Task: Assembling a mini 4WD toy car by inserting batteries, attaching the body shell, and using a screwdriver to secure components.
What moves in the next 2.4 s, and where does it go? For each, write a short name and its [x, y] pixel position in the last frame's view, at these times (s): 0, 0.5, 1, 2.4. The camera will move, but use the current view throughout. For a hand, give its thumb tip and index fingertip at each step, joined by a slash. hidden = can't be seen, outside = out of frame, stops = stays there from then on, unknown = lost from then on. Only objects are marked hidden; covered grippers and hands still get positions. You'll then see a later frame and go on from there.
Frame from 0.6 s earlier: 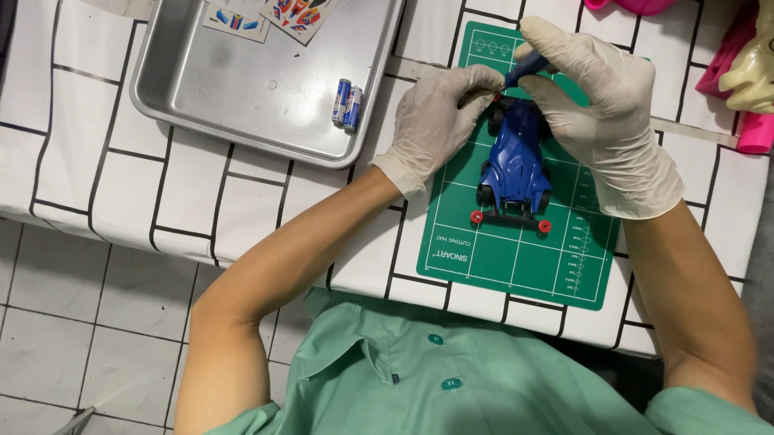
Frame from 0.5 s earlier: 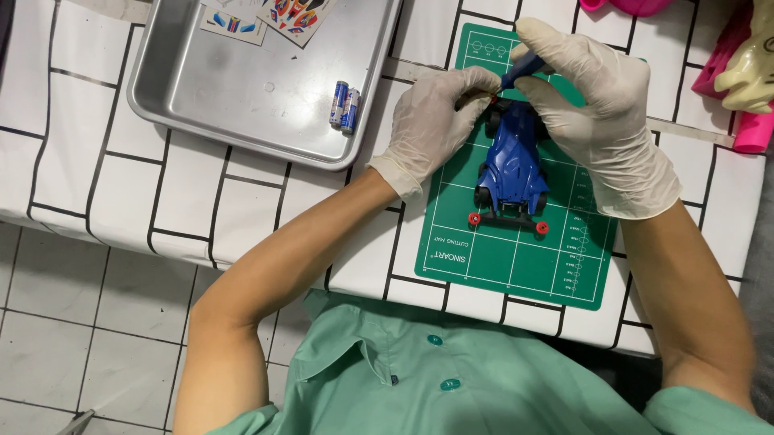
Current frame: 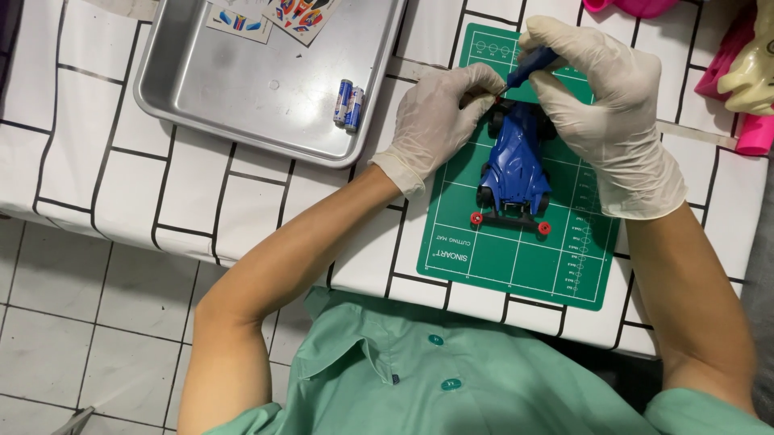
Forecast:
right hand: [533, 59]/[530, 31] [529, 65]/[533, 35] [530, 61]/[535, 33] [523, 73]/[535, 31]

